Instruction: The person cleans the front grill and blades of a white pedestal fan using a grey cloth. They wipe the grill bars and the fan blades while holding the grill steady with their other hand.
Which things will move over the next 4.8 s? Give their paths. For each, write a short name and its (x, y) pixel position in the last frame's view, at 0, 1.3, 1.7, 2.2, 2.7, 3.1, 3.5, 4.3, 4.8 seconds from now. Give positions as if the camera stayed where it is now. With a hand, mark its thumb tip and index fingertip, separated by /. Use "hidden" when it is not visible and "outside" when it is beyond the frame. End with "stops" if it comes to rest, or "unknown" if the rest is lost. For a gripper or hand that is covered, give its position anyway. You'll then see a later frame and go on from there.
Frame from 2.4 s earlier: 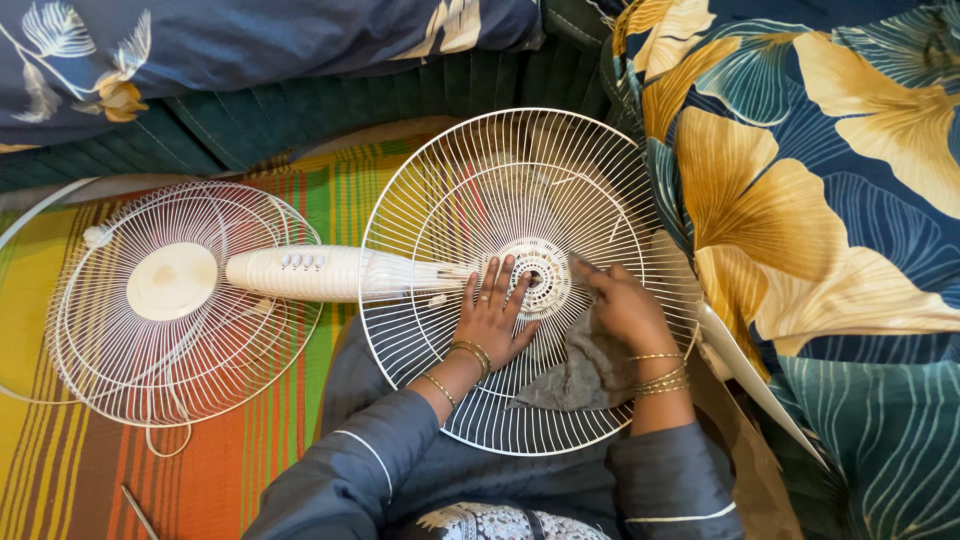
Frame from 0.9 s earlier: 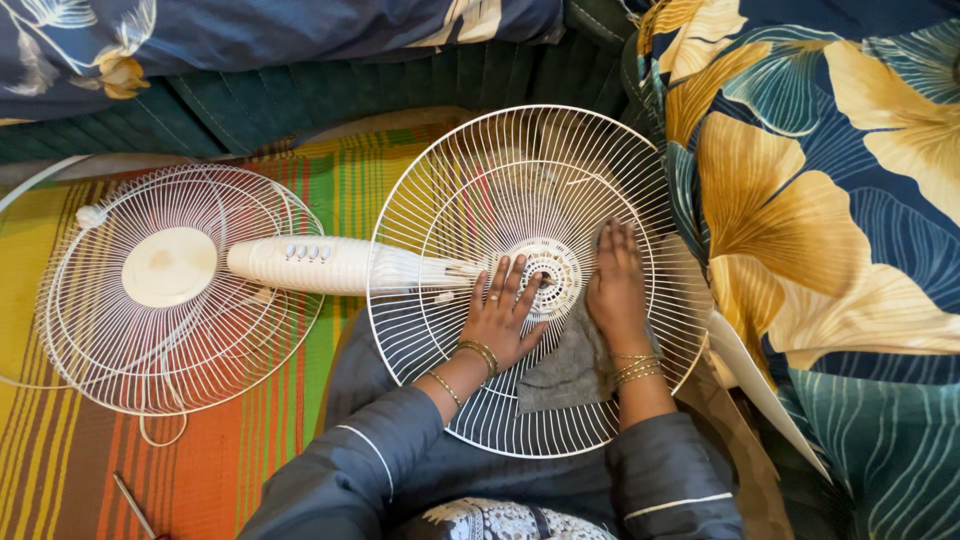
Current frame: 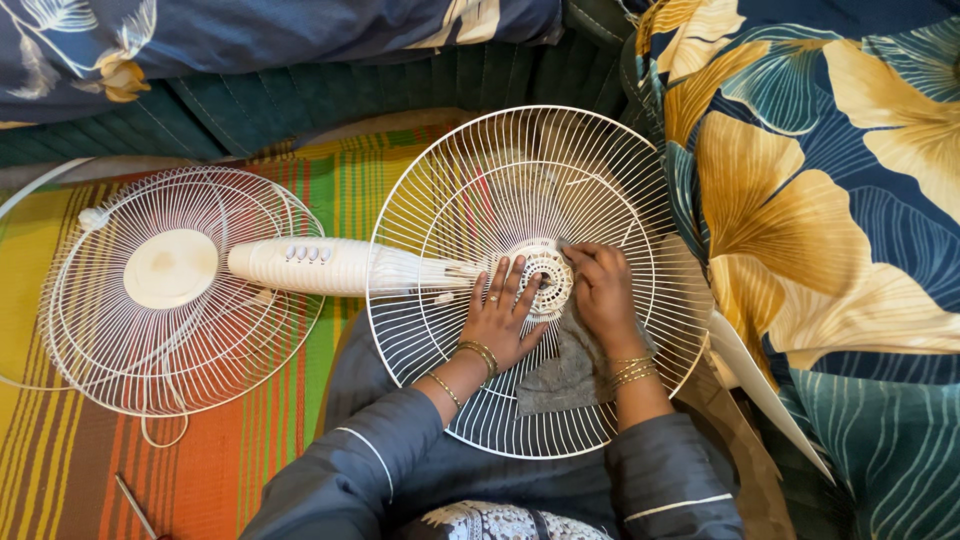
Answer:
right hand: (579, 266)/(565, 248) (577, 267)/(572, 254) (572, 270)/(570, 256) (578, 274)/(579, 265) (577, 276)/(577, 267) (579, 278)/(578, 269) (579, 285)/(579, 275) (570, 299)/(575, 290) (573, 297)/(578, 289)

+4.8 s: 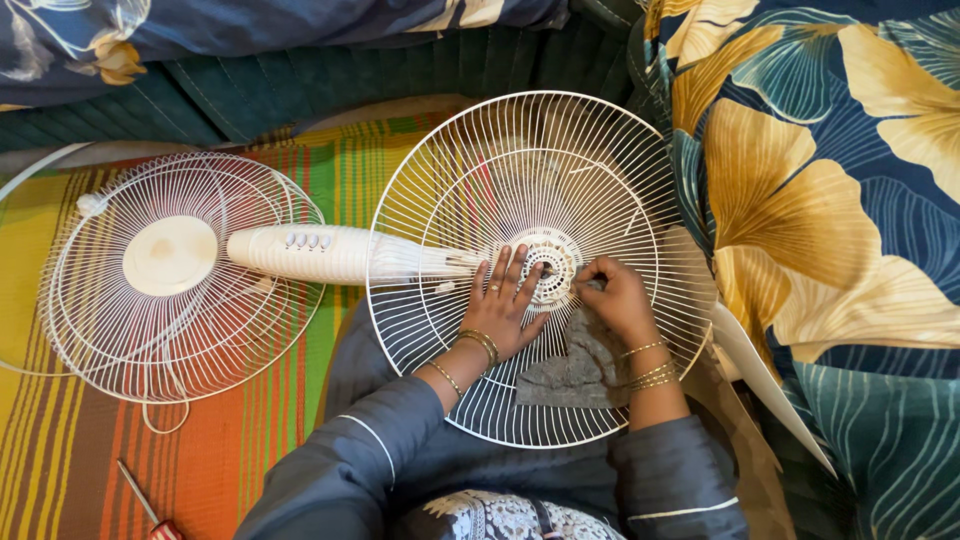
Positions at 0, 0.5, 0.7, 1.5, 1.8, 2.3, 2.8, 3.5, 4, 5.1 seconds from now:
right hand: (575, 289)/(580, 281) (575, 284)/(584, 276) (578, 281)/(586, 274) (578, 258)/(591, 258) (579, 267)/(591, 263) (577, 277)/(591, 274) (561, 299)/(574, 300) (549, 307)/(564, 306) (560, 299)/(583, 302) (580, 277)/(606, 288)

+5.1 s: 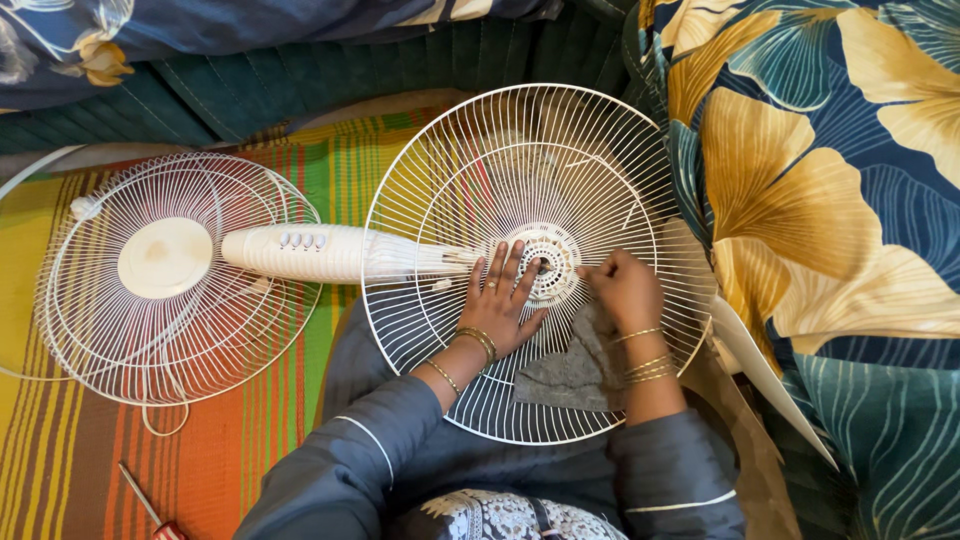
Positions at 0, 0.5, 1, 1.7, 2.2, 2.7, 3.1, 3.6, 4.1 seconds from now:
right hand: (582, 272)/(608, 283) (607, 276)/(622, 283) (616, 274)/(629, 279) (627, 266)/(637, 273) (602, 259)/(618, 270) (582, 260)/(596, 267) (582, 250)/(601, 263) (606, 239)/(625, 252) (590, 240)/(612, 255)

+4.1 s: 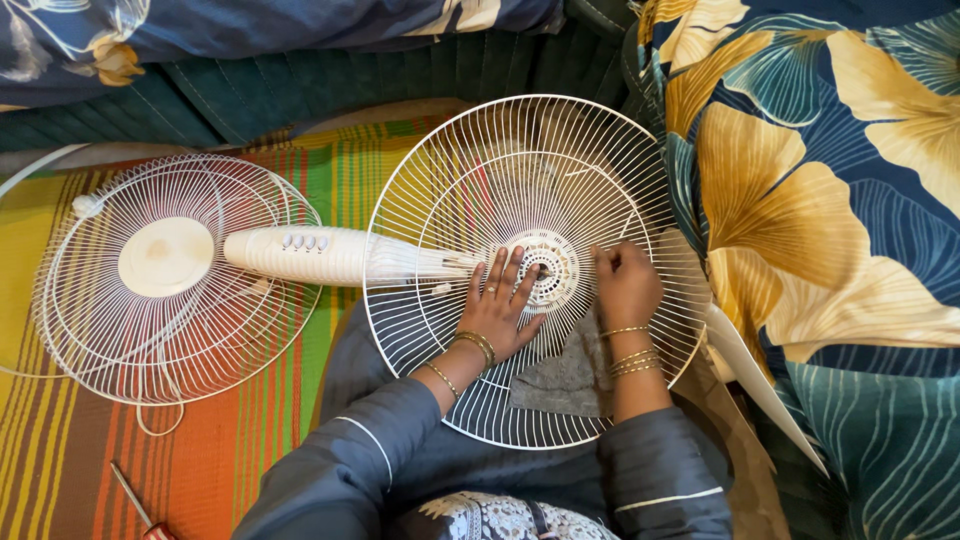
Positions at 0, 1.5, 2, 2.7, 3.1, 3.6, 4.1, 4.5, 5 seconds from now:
grey cloth: (569, 369) (546, 331) (546, 334) (547, 335) (546, 340) (547, 343) (547, 348) (569, 312) (527, 358)
left hand: (542, 315)/(533, 263) (528, 323)/(534, 268) (529, 327)/(514, 281) (514, 318)/(508, 295) (503, 317)/(513, 261) (520, 326)/(521, 281) (510, 314)/(514, 277) (526, 310)/(526, 266) (526, 314)/(522, 295)
right hand: (590, 248)/(612, 263) (561, 272)/(564, 266) (562, 265)/(575, 260) (537, 289)/(541, 261) (538, 288)/(542, 263) (541, 289)/(552, 272) (533, 301)/(555, 313) (601, 277)/(590, 280) (527, 328)/(530, 334)

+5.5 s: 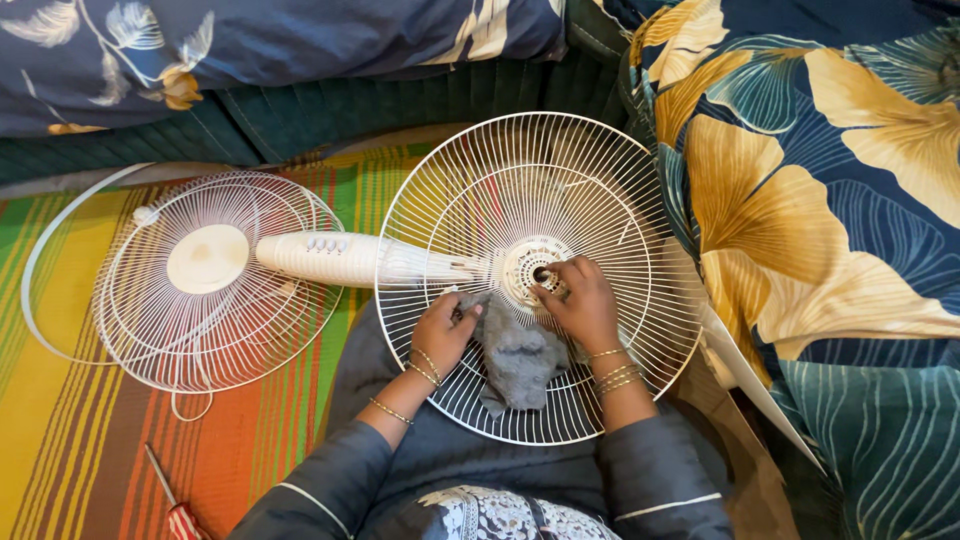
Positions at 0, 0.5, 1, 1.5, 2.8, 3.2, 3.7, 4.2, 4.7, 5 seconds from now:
grey cloth: (519, 353) (514, 352) (512, 351) (511, 351) (513, 352) (513, 346) (444, 267) (472, 274) (500, 180) (501, 183)
left hand: (479, 309)/(470, 298) (475, 307)/(466, 296) (474, 307)/(465, 296) (474, 307)/(466, 297) (479, 309)/(466, 307) (475, 293)/(466, 289) (499, 263)/(484, 255) (497, 252)/(491, 259) (556, 174)/(550, 154) (556, 185)/(550, 158)

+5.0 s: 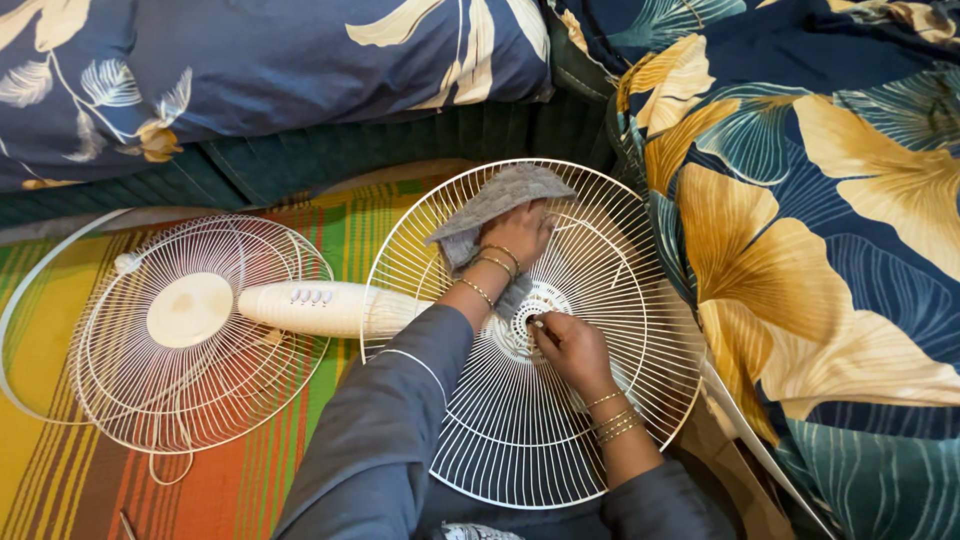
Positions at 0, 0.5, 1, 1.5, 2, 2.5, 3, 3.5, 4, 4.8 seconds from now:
grey cloth: (495, 222) (494, 231) (489, 237) (486, 244) (485, 250) (480, 256) (478, 270) (473, 292) (452, 370) (472, 425)
left hand: (550, 223)/(544, 195) (548, 236)/(543, 215) (539, 248)/(534, 239) (536, 254)/(529, 254) (537, 259)/(529, 258) (530, 278)/(524, 273) (527, 293)/(523, 288) (519, 308)/(513, 300) (503, 369)/(496, 346) (514, 421)/(510, 404)

